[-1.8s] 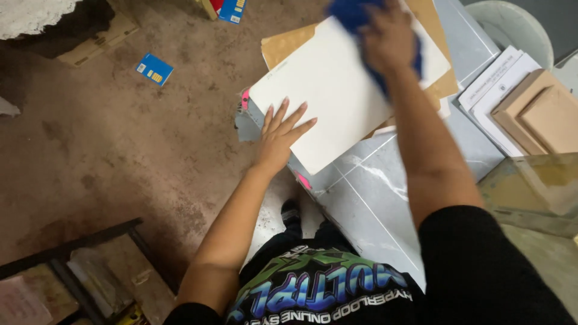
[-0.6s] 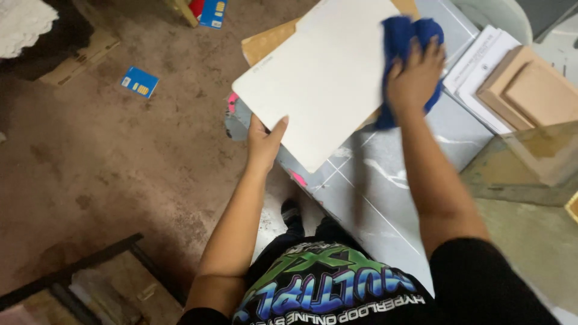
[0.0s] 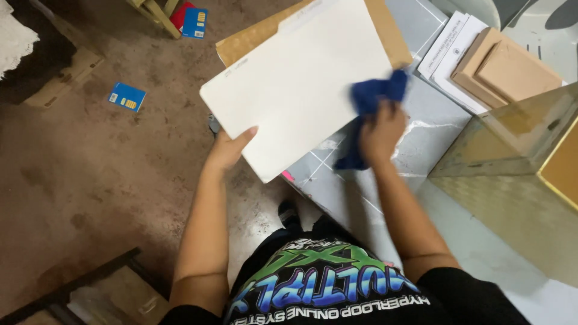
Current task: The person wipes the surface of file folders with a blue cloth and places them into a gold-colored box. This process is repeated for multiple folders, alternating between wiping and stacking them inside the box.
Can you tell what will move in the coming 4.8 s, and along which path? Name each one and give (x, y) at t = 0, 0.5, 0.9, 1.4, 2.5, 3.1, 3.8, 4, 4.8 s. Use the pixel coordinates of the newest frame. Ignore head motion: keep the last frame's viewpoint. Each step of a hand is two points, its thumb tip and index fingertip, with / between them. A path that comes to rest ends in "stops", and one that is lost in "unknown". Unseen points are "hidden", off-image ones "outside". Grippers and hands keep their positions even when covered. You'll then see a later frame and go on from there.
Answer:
blue cloth: (370, 113) (398, 85) (398, 85) (398, 85) (398, 85) (398, 85) (398, 85) (398, 85) (405, 132)
white file folder: (298, 86) (312, 106) (436, 117) outside outside outside outside outside hidden
mottled tan file folder: (257, 36) (257, 36) (257, 36) (257, 36) (257, 36) (257, 36) (257, 36) (257, 36) (354, 60)
left hand: (259, 130)/(251, 123) (228, 135)/(223, 125) (309, 90)/(318, 58) outside outside outside (533, 51)/(547, 41) (379, 93)/(380, 86) (280, 79)/(251, 79)
right hand: (367, 118)/(379, 98) (409, 107)/(421, 81) outside outside outside outside outside outside (404, 158)/(415, 134)

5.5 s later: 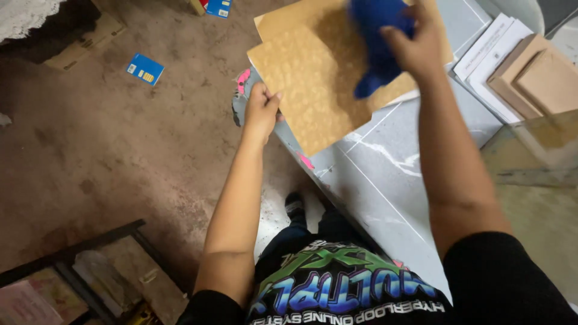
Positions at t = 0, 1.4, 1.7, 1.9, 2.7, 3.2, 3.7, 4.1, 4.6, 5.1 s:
blue cloth: (381, 38) (356, 62) (412, 54) (380, 71) (484, 1) (274, 20) (273, 41) (272, 59) (385, 36) (321, 31)
mottled tan file folder: (334, 79) (327, 72) (332, 64) (333, 56) (330, 22) (328, 23) (298, 29) (319, 30) (306, 42) (319, 44)
left hand: (278, 96)/(271, 97) (280, 98)/(267, 85) (288, 105)/(275, 91) (305, 108)/(285, 88) (276, 67)/(289, 51) (271, 65)/(277, 63) (258, 63)/(264, 63) (246, 71)/(248, 65) (269, 78)/(259, 74) (270, 80)/(262, 76)
right hand: (391, 33)/(405, 11) (338, 68)/(346, 41) (393, 56)/(415, 31) (358, 84)/(367, 58) outside (271, 32)/(266, 8) unknown

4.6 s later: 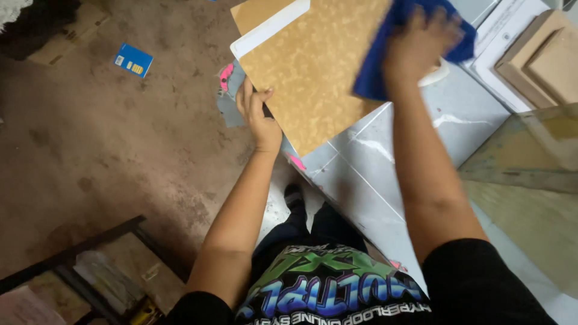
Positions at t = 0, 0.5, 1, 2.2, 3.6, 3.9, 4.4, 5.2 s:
blue cloth: (411, 45) (341, 46) (441, 112) hidden outside stops
mottled tan file folder: (325, 61) (340, 63) (346, 76) (482, 127) outside outside outside outside
left hand: (284, 100)/(273, 97) (285, 102)/(276, 99) (262, 120)/(271, 96) (354, 74)/(350, 44) outside outside outside (344, 139)/(329, 133)
right hand: (392, 30)/(411, 10) (322, 55)/(331, 27) (452, 102)/(478, 87) outside outside outside outside (513, 210)/(528, 186)

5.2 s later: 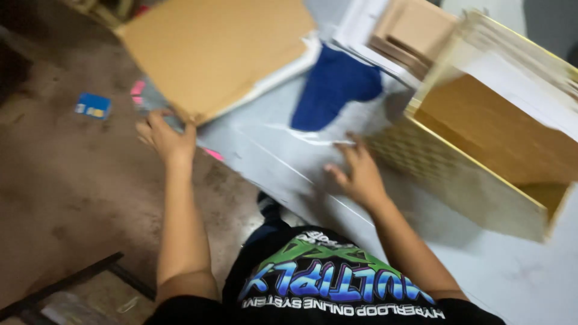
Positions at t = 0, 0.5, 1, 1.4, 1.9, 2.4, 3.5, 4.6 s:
blue cloth: (332, 87) (327, 106) (306, 67) (237, 21) (239, 13) (207, 100) (327, 71) (233, 21)
plain tan file folder: (221, 50) (234, 62) (230, 68) (235, 86) (234, 85) (240, 81) (243, 78) (223, 75)
left hand: (192, 122)/(168, 114) (169, 81)/(142, 75) (163, 71)/(124, 43) (172, 105)/(142, 82) (171, 104)/(149, 95) (169, 103)/(151, 95) (214, 124)/(208, 109) (139, 95)/(149, 92)
right hand: (329, 167)/(336, 144) (315, 125)/(334, 101) (323, 72)/(341, 43) (230, 52)/(223, 25) (228, 33)/(238, 4) (203, 128)/(209, 94) (342, 71)/(348, 55) (223, 49)/(221, 21)

